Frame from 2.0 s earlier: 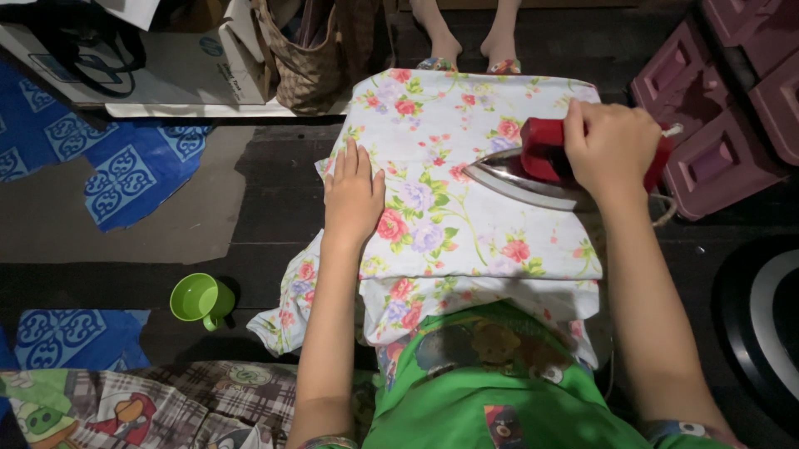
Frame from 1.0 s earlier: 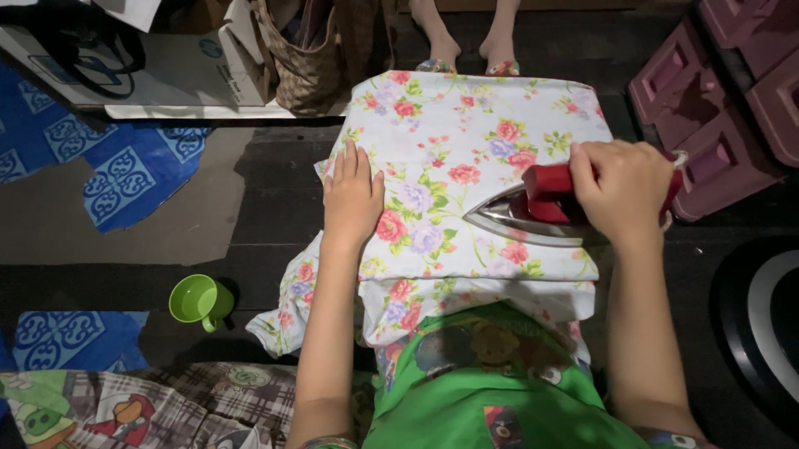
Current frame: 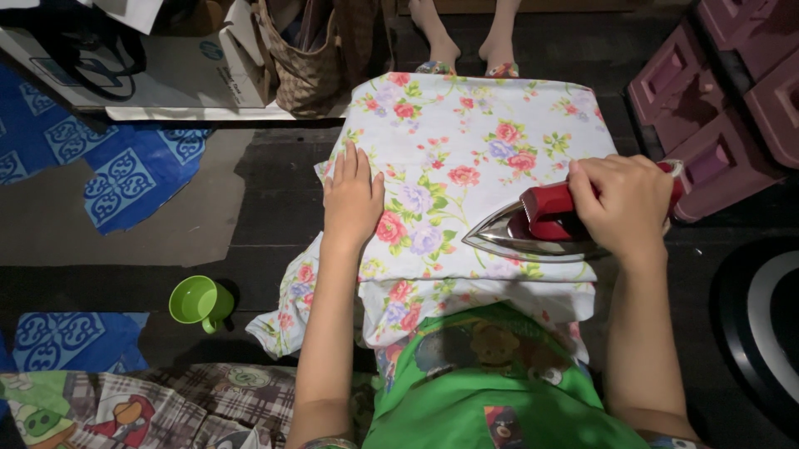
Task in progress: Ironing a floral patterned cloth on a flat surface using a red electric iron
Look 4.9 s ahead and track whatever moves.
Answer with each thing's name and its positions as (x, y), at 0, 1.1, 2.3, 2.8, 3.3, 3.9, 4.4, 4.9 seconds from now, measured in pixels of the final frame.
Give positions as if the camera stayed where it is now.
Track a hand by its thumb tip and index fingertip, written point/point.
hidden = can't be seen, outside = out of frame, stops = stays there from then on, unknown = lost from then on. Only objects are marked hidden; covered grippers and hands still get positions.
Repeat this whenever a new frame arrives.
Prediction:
red electric iron: (566, 220) (565, 213) (561, 163) (560, 144) (563, 122) (567, 105) (568, 119) (567, 148)
right hand: (576, 163)/(586, 196) (582, 156)/(580, 178) (580, 99)/(582, 129) (581, 80)/(584, 121) (583, 58)/(586, 92) (589, 41)/(589, 65) (588, 55)/(589, 83) (588, 87)/(591, 124)

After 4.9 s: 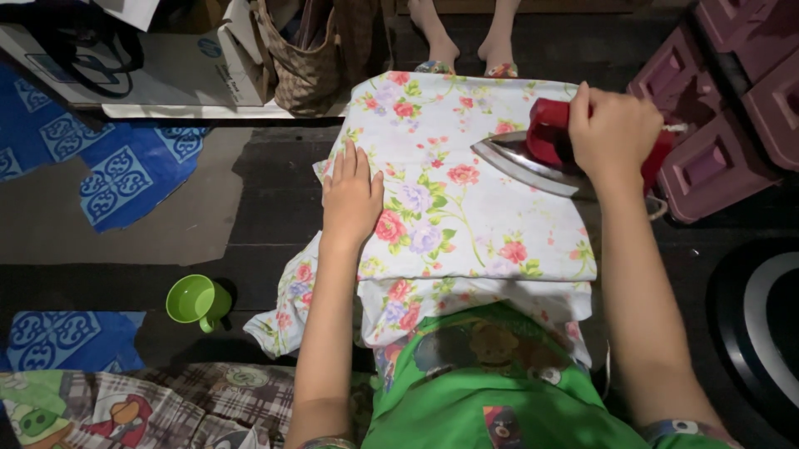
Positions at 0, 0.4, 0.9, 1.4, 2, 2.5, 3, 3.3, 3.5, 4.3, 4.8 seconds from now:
red electric iron: (566, 148) (566, 175) (567, 192) (567, 193) (567, 195) (566, 200) (566, 202) (566, 204) (565, 205) (564, 212) (564, 218)
right hand: (587, 87)/(589, 125) (586, 114)/(590, 138) (587, 133)/(589, 158) (588, 135)/(587, 158) (587, 135)/(590, 164) (582, 141)/(588, 175) (580, 143)/(589, 179) (579, 145)/(585, 174) (578, 146)/(584, 178) (580, 154)/(583, 184) (571, 161)/(586, 194)

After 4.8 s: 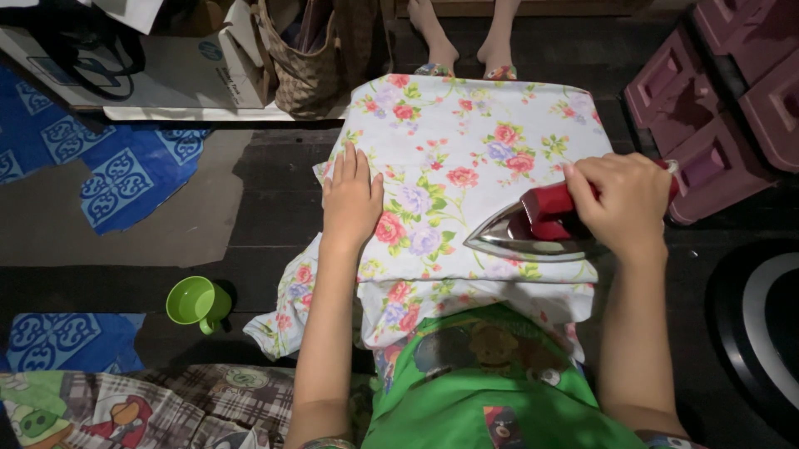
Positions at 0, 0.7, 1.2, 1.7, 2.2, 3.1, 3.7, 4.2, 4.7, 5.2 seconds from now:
red electric iron: (564, 220) (564, 212) (559, 193) (558, 172) (560, 149) (562, 135) (563, 153) (561, 171) (562, 196) (562, 210)
right hand: (571, 163)/(586, 196) (579, 152)/(586, 187) (574, 133)/(572, 153) (573, 110)/(577, 131) (579, 86)/(582, 125) (581, 73)/(582, 110) (583, 93)/(584, 129) (578, 110)/(582, 138) (577, 136)/(580, 166) (577, 151)/(581, 180)

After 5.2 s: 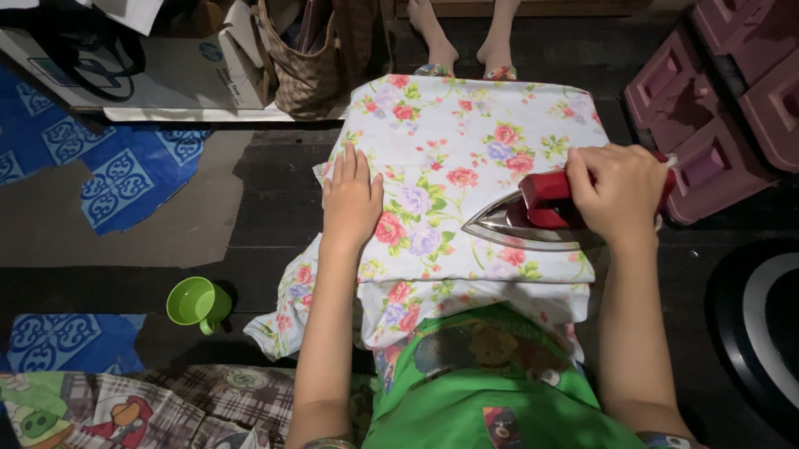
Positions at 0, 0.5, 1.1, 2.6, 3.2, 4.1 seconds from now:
red electric iron: (562, 210) (565, 220) (567, 227) (557, 183) (555, 155) (558, 131)
right hand: (577, 151)/(581, 180) (581, 164)/(582, 191) (578, 166)/(586, 201) (572, 118)/(576, 143) (570, 96)/(579, 127) (575, 70)/(580, 110)

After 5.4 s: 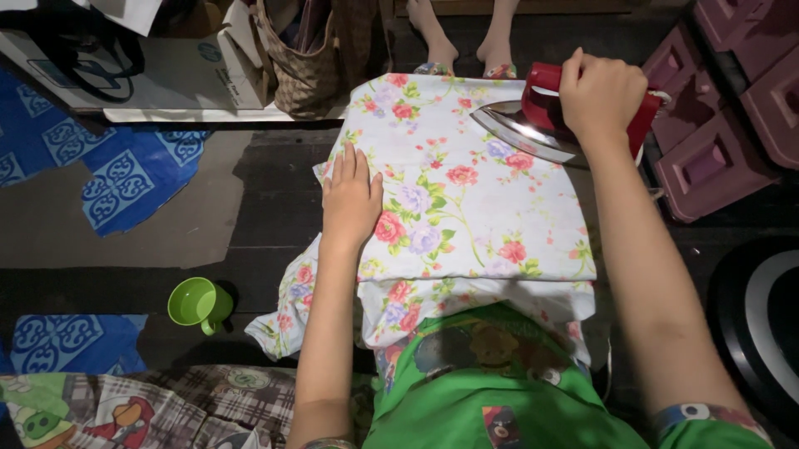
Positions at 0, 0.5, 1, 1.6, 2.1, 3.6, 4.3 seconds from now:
red electric iron: (561, 115) (562, 120) (562, 131) (561, 148) (559, 163) (559, 200) (563, 213)
right hand: (581, 52)/(582, 81) (581, 59)/(582, 85) (581, 69)/(581, 104) (580, 88)/(582, 125) (574, 102)/(580, 135) (571, 141)/(578, 172) (576, 156)/(581, 186)

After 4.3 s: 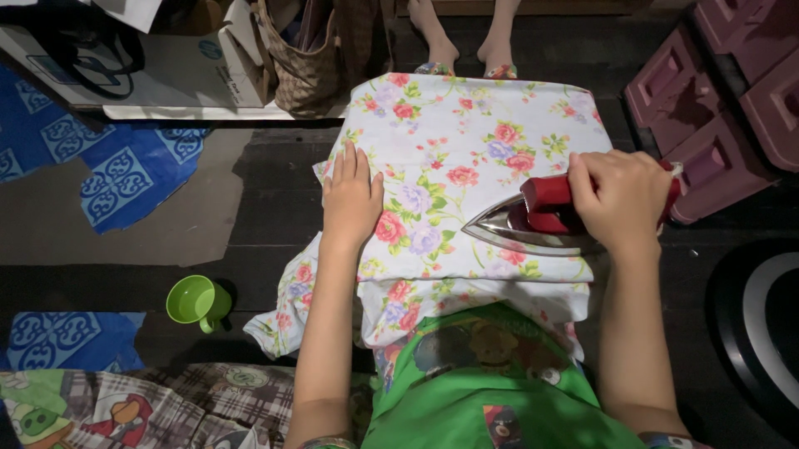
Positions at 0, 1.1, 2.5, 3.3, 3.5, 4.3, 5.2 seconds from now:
red electric iron: (564, 213) (565, 218) (566, 218) (563, 202) (560, 195) (557, 169) (557, 144)
right hand: (578, 157)/(583, 187) (579, 163)/(579, 186) (580, 160)/(579, 185) (576, 142)/(577, 168) (578, 134)/(582, 156) (577, 106)/(580, 137) (577, 81)/(579, 120)

